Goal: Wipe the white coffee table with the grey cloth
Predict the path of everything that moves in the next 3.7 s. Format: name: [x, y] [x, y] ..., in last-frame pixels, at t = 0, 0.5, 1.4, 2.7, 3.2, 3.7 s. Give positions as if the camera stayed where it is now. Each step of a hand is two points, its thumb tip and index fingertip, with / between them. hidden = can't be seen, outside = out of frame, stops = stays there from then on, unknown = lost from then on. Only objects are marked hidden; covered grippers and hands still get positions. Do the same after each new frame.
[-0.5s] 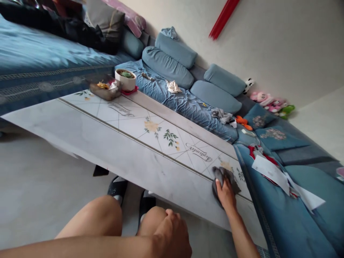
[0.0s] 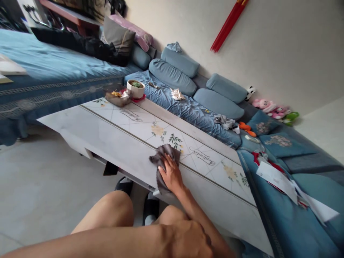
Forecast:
grey cloth: [166, 162] [196, 167] [173, 171] [138, 155] [204, 170] [167, 154]
right hand: [161, 167]/[162, 157] [187, 166]/[190, 161] [161, 186]/[163, 171] [137, 168]/[133, 157] [195, 169]/[200, 166] [158, 158]/[159, 150]

